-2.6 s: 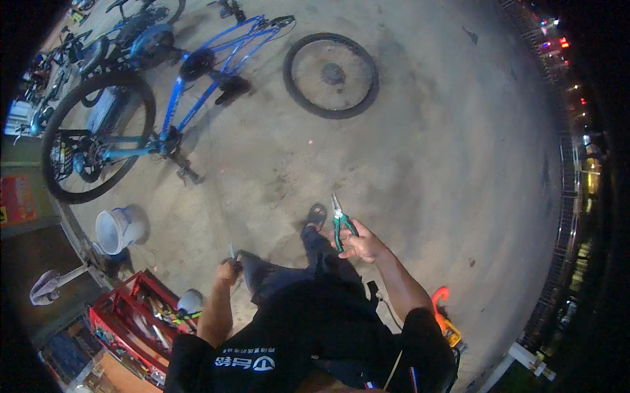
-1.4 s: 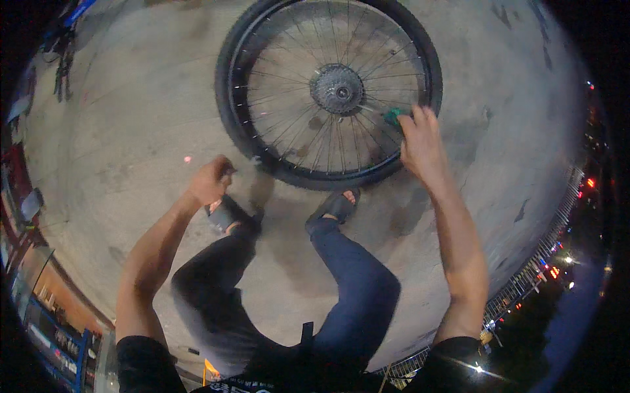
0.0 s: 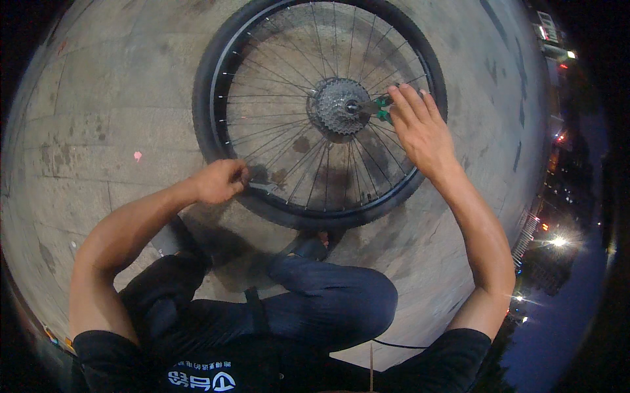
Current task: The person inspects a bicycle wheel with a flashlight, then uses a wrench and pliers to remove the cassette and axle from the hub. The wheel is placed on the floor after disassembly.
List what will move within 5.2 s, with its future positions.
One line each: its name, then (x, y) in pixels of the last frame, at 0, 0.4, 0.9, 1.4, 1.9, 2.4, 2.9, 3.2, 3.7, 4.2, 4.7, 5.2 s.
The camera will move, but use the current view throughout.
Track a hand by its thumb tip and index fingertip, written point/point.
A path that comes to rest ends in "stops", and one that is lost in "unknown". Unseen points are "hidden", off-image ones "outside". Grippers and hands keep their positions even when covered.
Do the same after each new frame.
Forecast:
green-handled needle-nose pliers: (381, 108) (373, 107) (369, 106) (371, 109) (369, 106) (368, 104) (369, 106) (370, 105) (371, 108) (368, 109) (393, 121) (400, 231)
small silver open-end wrench: (258, 186) (257, 185) (256, 183) (259, 184) (265, 186) (263, 187) (259, 184) (254, 181) (255, 182) (255, 183) (256, 183) (148, 113)
left hand: (237, 185)/(240, 179) (236, 185)/(239, 179) (235, 185)/(238, 179) (238, 186)/(239, 180) (243, 189)/(245, 184) (242, 191)/(243, 186) (238, 189)/(239, 184) (235, 186)/(238, 181) (234, 188)/(236, 182) (236, 188)/(237, 184) (234, 188)/(237, 183) (137, 130)/(140, 128)
right hand: (402, 125)/(395, 109) (390, 122)/(385, 107) (384, 121)/(382, 104) (385, 122)/(384, 115) (385, 118)/(385, 112) (382, 114)/(382, 108) (383, 119)/(383, 114) (384, 116)/(384, 111) (380, 122)/(383, 118) (374, 124)/(376, 117) (406, 138)/(404, 124) (397, 238)/(392, 236)

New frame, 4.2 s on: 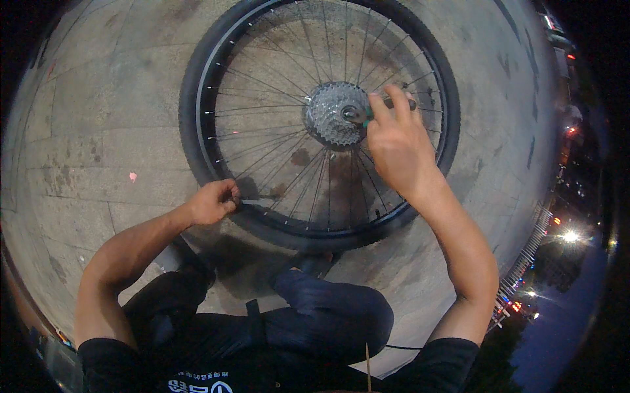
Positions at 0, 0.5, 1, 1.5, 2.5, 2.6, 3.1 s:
black bicycle rear wheel with cassette: (333, 117) (333, 117) (328, 113) (328, 113) (321, 111) (321, 113) (331, 105)
green-handled needle-nose pliers: (368, 118) (398, 131) (409, 241) (370, 260) (396, 226) (398, 225) (437, 232)
small silver open-end wrench: (250, 201) (251, 201) (140, 130) (155, 134) (173, 140) (173, 140) hidden
left hand: (233, 204)/(233, 200) (231, 204)/(233, 199) (130, 148)/(133, 145) (146, 147)/(149, 148) (343, 115)/(330, 105) (345, 112)/(326, 102) (336, 77)/(318, 72)
right hand: (376, 135)/(378, 127) (413, 151)/(410, 135) (406, 249)/(401, 247) (369, 266)/(361, 263) (386, 226)/(382, 221) (386, 225)/(384, 217) (416, 228)/(424, 212)

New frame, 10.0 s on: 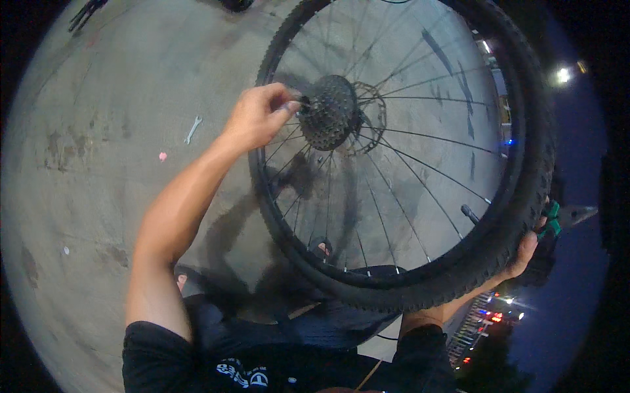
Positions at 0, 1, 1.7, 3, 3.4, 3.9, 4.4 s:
black bicycle rear wheel with cassette: (359, 123) (473, 202) (358, 123) (304, 110) (292, 110) (243, 106) (241, 107)
green-handled needle-nose pliers: (555, 218) (482, 125) (330, 205) stops
right hand: (529, 238)/(538, 202) (456, 121)/(448, 108) (334, 103)/(328, 102) (297, 102)/(296, 90) (301, 102)/(297, 93) (305, 102)/(301, 94) (308, 103)/(304, 97)

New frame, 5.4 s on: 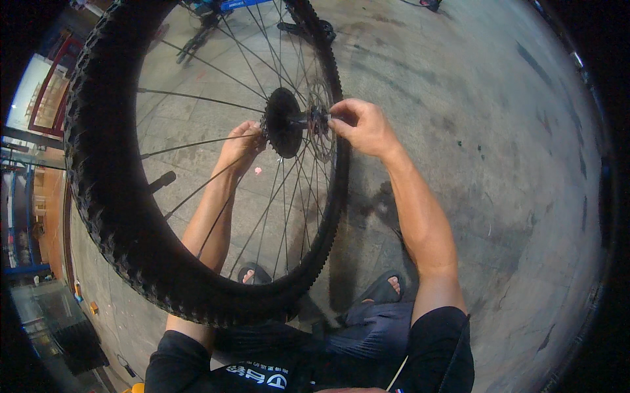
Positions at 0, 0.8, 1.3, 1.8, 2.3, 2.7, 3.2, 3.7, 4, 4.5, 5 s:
black bicycle rear wheel with cassette: (276, 130) (279, 131) (278, 132) (288, 131) (288, 130) (353, 130) (380, 124) (383, 123) (388, 122) (379, 123) (340, 132)
left hand: (260, 123)/(261, 130) (260, 121)/(261, 127) (261, 123)/(264, 130) (270, 117)/(272, 128) (273, 115)/(275, 126) (267, 119)/(276, 128) (309, 119)/(312, 123) (319, 117)/(318, 119) (322, 114)/(319, 116) (327, 114)/(323, 116) (332, 115)/(325, 122)
right hand: (330, 123)/(333, 113) (335, 118)/(339, 116) (335, 117)/(336, 126) (348, 118)/(347, 124) (352, 117)/(354, 127) (352, 124)/(350, 128) (394, 126)/(397, 125) (402, 126)/(402, 118) (409, 125)/(406, 116) (425, 112)/(429, 101) (512, 274)/(541, 111)

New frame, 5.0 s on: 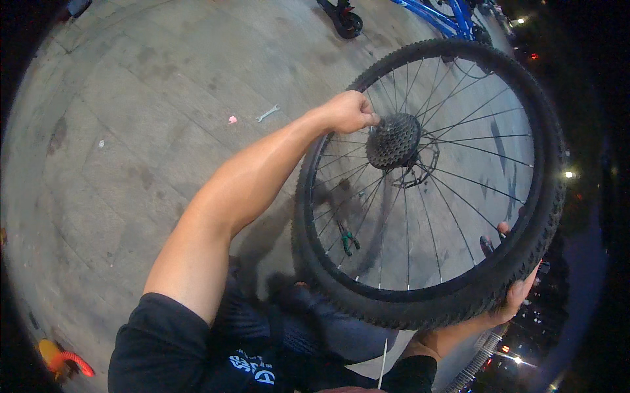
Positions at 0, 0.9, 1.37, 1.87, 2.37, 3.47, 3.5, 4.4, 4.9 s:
left hand: (376, 123)/(362, 123) (379, 135)/(376, 134) (375, 137)/(379, 136) (376, 138)/(378, 130) (377, 135)/(375, 130) (376, 135)/(374, 130) (376, 135)/(374, 130) (370, 134)/(372, 126) (304, 205)/(303, 198)
right hand: (521, 279)/(533, 225) (518, 309)/(528, 265) (522, 295)/(535, 274) (522, 297)/(534, 277) (523, 300)/(535, 280) (524, 306)/(535, 285) (524, 306)/(535, 284) (525, 300)/(534, 277) (524, 316)/(531, 292)

